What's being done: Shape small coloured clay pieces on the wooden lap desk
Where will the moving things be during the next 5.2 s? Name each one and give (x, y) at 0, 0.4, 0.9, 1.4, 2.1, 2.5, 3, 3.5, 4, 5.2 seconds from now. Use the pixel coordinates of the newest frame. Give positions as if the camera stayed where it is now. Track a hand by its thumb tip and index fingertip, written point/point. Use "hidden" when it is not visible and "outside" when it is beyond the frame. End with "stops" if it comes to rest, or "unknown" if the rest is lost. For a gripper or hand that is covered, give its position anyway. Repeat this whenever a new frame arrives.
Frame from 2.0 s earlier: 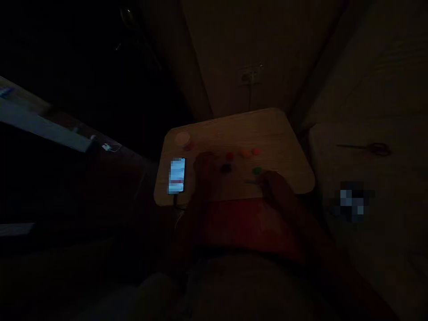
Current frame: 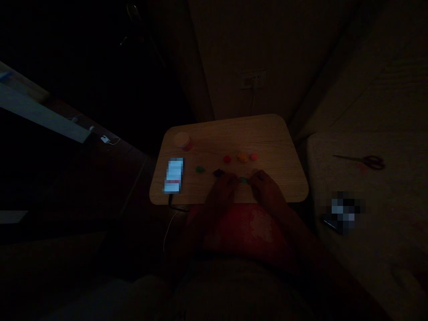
teal clay sculpting tool: (251, 180) (251, 181) (253, 180) (256, 182) (255, 181) (258, 182) (258, 180) (257, 180) (260, 175) (255, 184)
left hand: (234, 189)/(242, 180) (235, 189)/(243, 182) (233, 192)/(243, 182) (236, 187)/(246, 179) (238, 183)/(247, 179) (244, 182)/(247, 181) (245, 182)/(246, 182) (242, 182)/(247, 182) (242, 182)/(245, 182) (243, 194)/(252, 184)
right hand: (252, 183)/(247, 185) (250, 183)/(248, 187) (255, 186)/(247, 185) (260, 185)/(256, 186) (256, 183)/(252, 185) (262, 183)/(259, 184) (262, 182)/(258, 182) (259, 183)/(255, 183) (263, 178)/(257, 172) (257, 188)/(252, 190)

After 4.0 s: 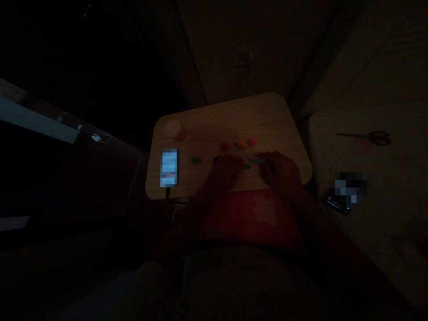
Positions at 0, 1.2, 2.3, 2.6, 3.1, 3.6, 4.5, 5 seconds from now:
teal clay sculpting tool: (259, 160) (254, 171) (256, 173) (256, 172) (256, 171) (257, 170) (257, 168) (253, 166)
left hand: (240, 169)/(244, 169) (243, 182)/(252, 171) stops
right hand: (262, 164)/(256, 158) (257, 175)/(252, 177) (257, 176)/(255, 179) (258, 175)/(257, 178) (258, 175)/(257, 179) (258, 173)/(258, 177) (260, 172)/(258, 173) (259, 169)/(256, 168)

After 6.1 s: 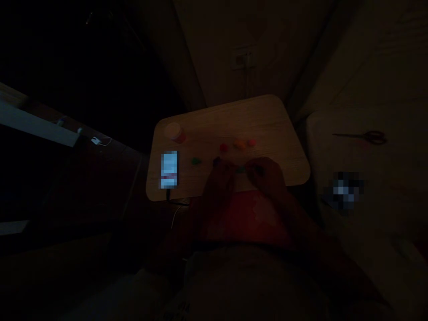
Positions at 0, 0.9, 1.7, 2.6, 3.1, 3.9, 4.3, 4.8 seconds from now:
teal clay sculpting tool: (249, 170) (248, 167) (249, 163) (248, 161) (253, 163) (256, 166) (258, 168) (258, 164)
left hand: (233, 176)/(239, 168) (233, 181)/(241, 170) (232, 181)/(238, 168) (231, 182)/(241, 170) (235, 183)/(242, 170) (239, 184)/(241, 174) (238, 183)/(242, 173) (242, 172)/(240, 166)

